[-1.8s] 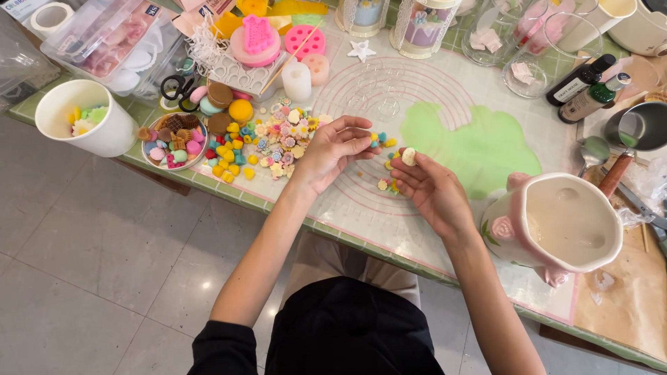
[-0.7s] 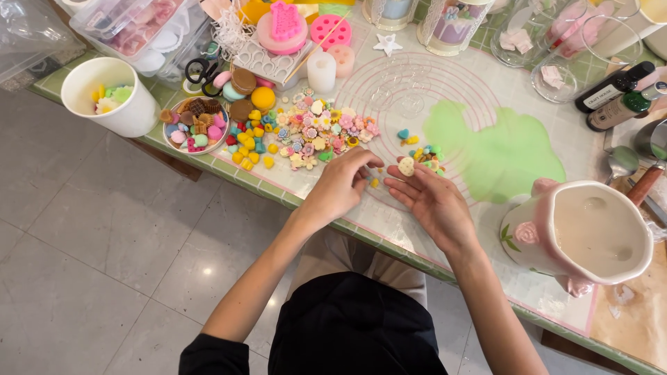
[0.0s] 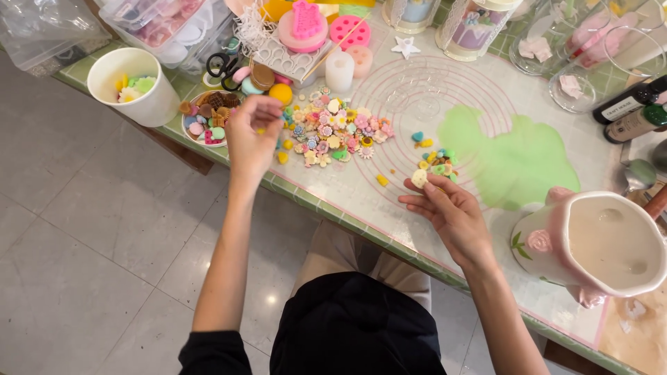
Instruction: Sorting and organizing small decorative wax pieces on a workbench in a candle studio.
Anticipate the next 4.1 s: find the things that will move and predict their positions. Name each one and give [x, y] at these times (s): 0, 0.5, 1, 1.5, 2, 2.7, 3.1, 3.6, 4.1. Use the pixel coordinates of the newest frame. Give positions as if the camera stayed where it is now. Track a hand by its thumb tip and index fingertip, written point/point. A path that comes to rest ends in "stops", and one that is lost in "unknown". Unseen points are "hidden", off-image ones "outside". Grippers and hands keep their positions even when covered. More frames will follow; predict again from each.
cream heart-shaped wax piece: [419, 178] [385, 192] [297, 150] [212, 110] stops
small round tan wax cookie: hidden hidden hidden [463, 167] [467, 195] hidden hidden [426, 192] hidden
left hand: [280, 120]/[279, 106] [385, 191]/[390, 175] [211, 108]/[204, 91] [276, 110]/[275, 96] [422, 193]/[444, 183] [414, 174]/[422, 166] [408, 162]/[418, 158] [408, 146]/[426, 144] [377, 166]/[383, 151]
right hand: [433, 186]/[419, 178] [400, 199]/[396, 175] [448, 185]/[450, 164] [473, 167]/[460, 167] [485, 190]/[464, 178] [447, 199]/[451, 187] [450, 190]/[450, 188] [454, 179]/[425, 175] [417, 132]/[372, 150]

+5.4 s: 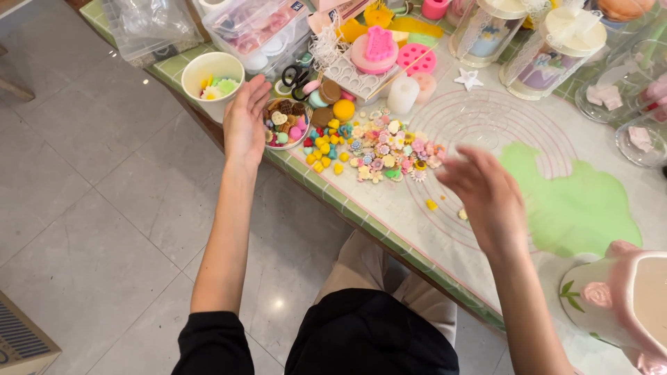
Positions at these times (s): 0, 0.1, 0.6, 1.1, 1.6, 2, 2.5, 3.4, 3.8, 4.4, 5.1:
yellow and brown wax macarons: [344, 109] [344, 109] [344, 109] [344, 109] [344, 109] [339, 76] hidden hidden [423, 74] outside outside
teal and brown wax macarons: [322, 96] [322, 96] hidden hidden hidden [319, 65] [302, 49] [306, 52] [364, 24] outside [664, 299]
left hand: [244, 85]/[259, 77] [263, 85]/[269, 74] [339, 105]/[322, 67] [323, 110]/[327, 81] [329, 106]/[322, 66] [317, 55]/[303, 40] [287, 37]/[294, 34] [290, 40]/[296, 41] [348, 11]/[358, 13] outside [652, 298]/outside
right hand: [486, 161]/[462, 152] [502, 203]/[483, 197] [505, 263]/[493, 254] [398, 170]/[395, 155] [347, 118]/[338, 95] [344, 103]/[340, 72] [318, 128]/[321, 103] [323, 124]/[328, 108] [402, 87]/[420, 78] outside outside

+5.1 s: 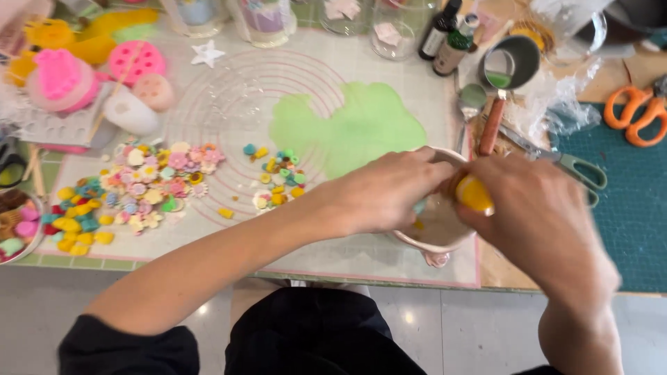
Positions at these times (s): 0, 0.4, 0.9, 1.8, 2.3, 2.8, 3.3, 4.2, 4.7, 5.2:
yellow and brown wax macarons: [472, 194] [483, 210] [441, 221] [433, 207] stops
small teal wax heart: [249, 150] [249, 150] [249, 150] [221, 199] hidden hidden hidden hidden outside outside
small yellow and green wax pieces: [297, 192] [297, 192] [297, 192] [307, 191] [313, 186] [329, 208] [313, 222] [299, 197] outside outside
left hand: [408, 212]/[433, 191] [407, 227]/[407, 227] [242, 139]/[264, 123] [238, 196]/[242, 185] [256, 158]/[258, 151] [280, 163]/[288, 156] [291, 238]/[288, 221] [261, 202]/[266, 190] outside outside
right hand: [458, 211]/[468, 181] [473, 226]/[466, 183] [434, 239]/[432, 217] [299, 207]/[301, 189] [307, 189]/[311, 185] [331, 197]/[312, 195] [315, 205]/[291, 203] [300, 187]/[282, 179] outside outside

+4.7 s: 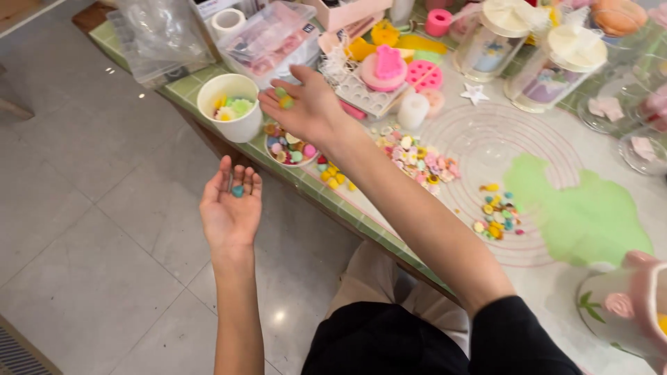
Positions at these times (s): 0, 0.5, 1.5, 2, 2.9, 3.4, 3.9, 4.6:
small teal wax heart: [238, 191] [231, 171] hidden hidden hidden hidden hidden hidden
small yellow and green wax pieces: [285, 99] [248, 84] hidden hidden hidden hidden hidden hidden
bunch of small yellow wax pieces: [491, 187] [491, 187] [491, 187] [491, 187] [486, 173] [483, 164] [469, 180] [449, 201]
left hand: [220, 173]/[229, 162] [208, 153]/[227, 136] [330, 145]/[339, 140] [403, 186]/[413, 174] [481, 180]/[493, 179] [495, 154]/[507, 153] [485, 194]/[480, 186] [458, 190]/[463, 183]
right hand: [293, 67]/[268, 82] [258, 40]/[234, 71] [548, 216]/[530, 205] [504, 250]/[506, 231] [510, 249]/[511, 236] [509, 247]/[509, 236] [504, 226]/[506, 214] [487, 219]/[497, 219]

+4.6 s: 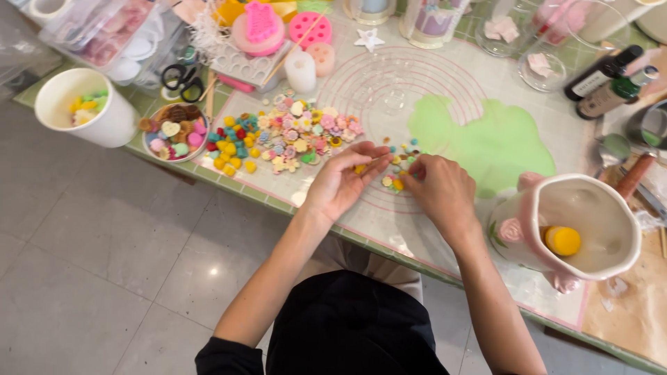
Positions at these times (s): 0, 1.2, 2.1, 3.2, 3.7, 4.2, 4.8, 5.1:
bunch of small yellow wax pieces: [360, 169] [306, 185] [158, 132] stops
left hand: [364, 156]/[369, 147] [285, 161]/[317, 151] [106, 113]/[137, 95] [381, 192]/[394, 175] [380, 185]/[385, 173] [351, 139]/[352, 136] [401, 180]/[403, 169] [312, 118]/[312, 113]
right hand: [401, 178]/[412, 176] [361, 194]/[367, 169] [406, 201]/[406, 186] [404, 198]/[405, 183] [401, 198]/[398, 178] [412, 184]/[412, 178] [407, 183]/[406, 176] [411, 199]/[413, 180]

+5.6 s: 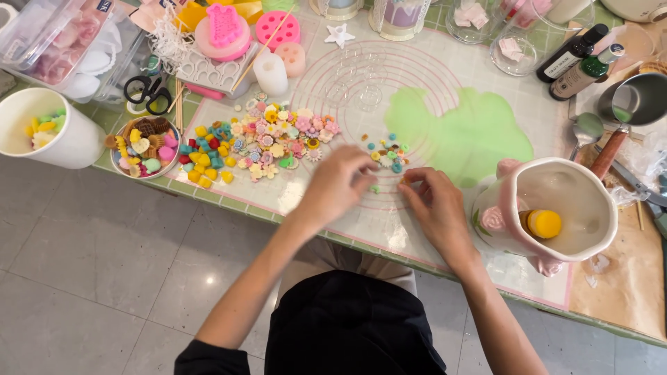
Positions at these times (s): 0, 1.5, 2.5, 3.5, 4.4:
tiny brown wax ring: [402, 181] [395, 200] stops
left hand: [371, 174]/[372, 165] [263, 109]/[259, 110] [226, 152]/[216, 137] [190, 129]/[194, 111] [375, 143]/[383, 138]
right hand: [400, 189]/[407, 177] [398, 164]/[399, 154] [318, 199]/[321, 172] [394, 210]/[397, 191] [421, 204]/[421, 195]

